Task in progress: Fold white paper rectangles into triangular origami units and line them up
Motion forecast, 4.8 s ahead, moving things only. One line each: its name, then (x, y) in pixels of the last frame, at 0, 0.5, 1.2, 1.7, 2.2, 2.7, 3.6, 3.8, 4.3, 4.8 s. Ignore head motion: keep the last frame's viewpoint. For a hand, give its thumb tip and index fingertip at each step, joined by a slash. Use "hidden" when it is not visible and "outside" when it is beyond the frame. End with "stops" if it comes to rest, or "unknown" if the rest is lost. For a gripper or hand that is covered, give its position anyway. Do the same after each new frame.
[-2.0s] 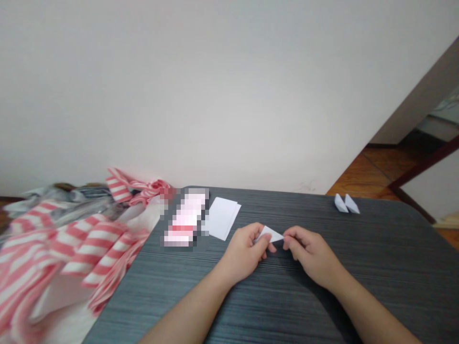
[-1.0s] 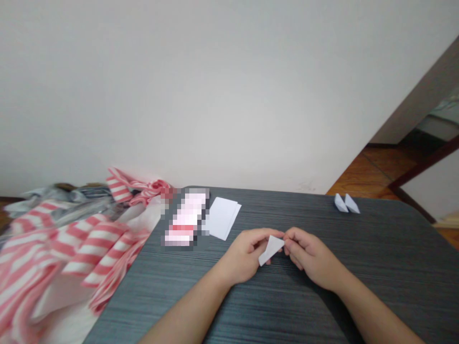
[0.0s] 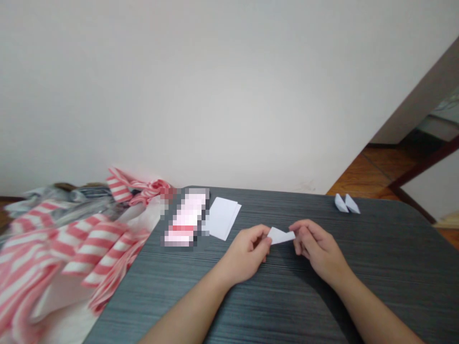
folded white origami paper: (278, 236) (278, 235) (275, 237) (275, 238) (273, 239) (272, 240) (269, 234) (269, 234) (270, 235) (271, 239)
left hand: (273, 239)/(275, 248) (273, 236)/(274, 238) (273, 239)/(278, 243) (273, 239)/(277, 244) (276, 245)/(279, 246) (275, 243)/(279, 248) (272, 237)/(276, 239) (272, 236)/(275, 240) (274, 238)/(275, 244) (275, 241)/(278, 247)
right hand: (298, 227)/(290, 232) (287, 240)/(285, 236) (287, 242)/(286, 240) (285, 242)/(287, 243) (285, 242)/(285, 248) (284, 243)/(284, 250) (287, 242)/(278, 239) (287, 242)/(277, 239) (286, 242)/(278, 239) (283, 243)/(280, 244)

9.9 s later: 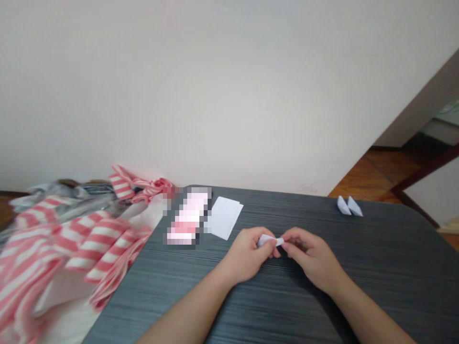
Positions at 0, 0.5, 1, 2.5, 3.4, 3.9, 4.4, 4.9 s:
folded white origami paper: (269, 240) (268, 240) (266, 239) (267, 242) (277, 234) (277, 234) (279, 234) (280, 232)
left hand: (276, 242)/(278, 250) (276, 243)/(278, 249) (278, 241)/(278, 248) (276, 244)/(277, 250) (272, 230)/(271, 231) (273, 232)/(274, 243) (270, 230)/(272, 232) (271, 231)/(269, 247)
right hand: (282, 245)/(280, 245) (285, 245)/(281, 251) (285, 247)/(277, 255) (283, 243)/(284, 257) (290, 239)/(292, 250) (289, 238)/(291, 250) (291, 237)/(294, 250) (292, 234)/(296, 248)

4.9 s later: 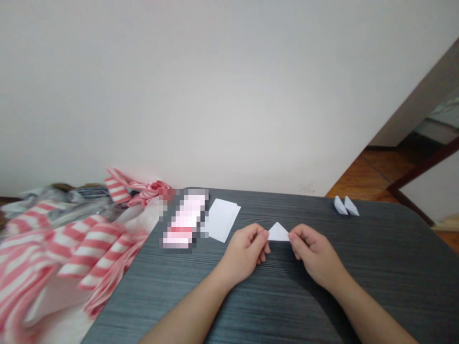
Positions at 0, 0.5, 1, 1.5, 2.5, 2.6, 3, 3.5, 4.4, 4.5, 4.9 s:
folded white origami paper: (278, 233) (279, 234) (279, 239) (278, 242) (278, 243) (277, 243) (276, 239) (276, 237) (275, 242) (276, 241) (276, 247)
left hand: (269, 232)/(268, 249) (271, 234)/(270, 243) (280, 249)/(280, 236) (284, 257)/(284, 244) (278, 244)/(280, 236) (277, 242)/(278, 233) (272, 242)/(273, 230) (278, 245)/(275, 232) (276, 248)/(277, 249) (277, 248)/(278, 251) (276, 252)/(277, 262)
right hand: (290, 235)/(294, 249) (290, 235)/(294, 250) (288, 233)/(287, 250) (280, 247)/(281, 246) (286, 245)/(275, 235) (286, 244)/(275, 232) (286, 245)/(273, 238) (282, 245)/(276, 230) (283, 243)/(285, 256) (284, 243)/(286, 257) (281, 244)/(279, 248)

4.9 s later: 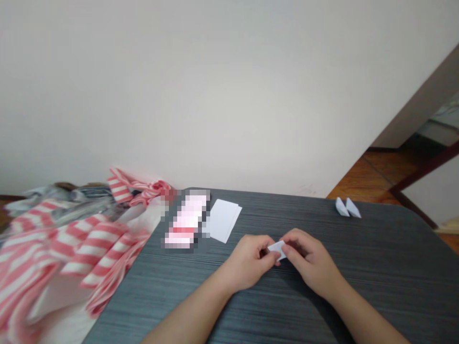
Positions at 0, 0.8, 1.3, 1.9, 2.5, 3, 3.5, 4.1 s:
folded white origami paper: (278, 249) (281, 252) (278, 246) (277, 250) (276, 259) (277, 252) (278, 245) (275, 251)
left hand: (278, 254)/(279, 264) (280, 258)/(279, 268) (279, 252)/(279, 261) (277, 244)/(276, 259) (277, 245)/(275, 258) (276, 241)/(278, 251) (274, 240)/(275, 252) (277, 242)/(276, 254)
right hand: (283, 246)/(281, 250) (285, 244)/(287, 255) (284, 245)/(288, 260) (281, 246)/(285, 261) (280, 251)/(286, 265) (285, 246)/(290, 262) (287, 242)/(292, 257) (283, 248)/(288, 263)

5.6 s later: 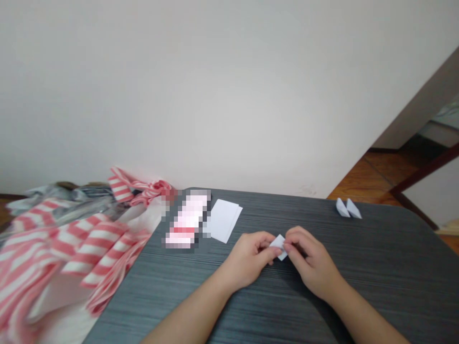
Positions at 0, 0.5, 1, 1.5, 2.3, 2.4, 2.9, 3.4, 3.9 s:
left hand: (280, 251)/(282, 253) (278, 247)/(278, 256) (279, 247)/(276, 259) (277, 243)/(274, 257) (277, 241)/(274, 254) (276, 240)/(274, 253) (276, 240)/(274, 252) (276, 240)/(274, 253) (278, 245)/(275, 259)
right hand: (287, 245)/(286, 253) (286, 246)/(287, 253) (285, 246)/(284, 250) (284, 248)/(285, 254) (285, 247)/(287, 260) (285, 247)/(287, 258) (287, 247)/(288, 258) (286, 246)/(287, 259) (283, 250)/(288, 264)

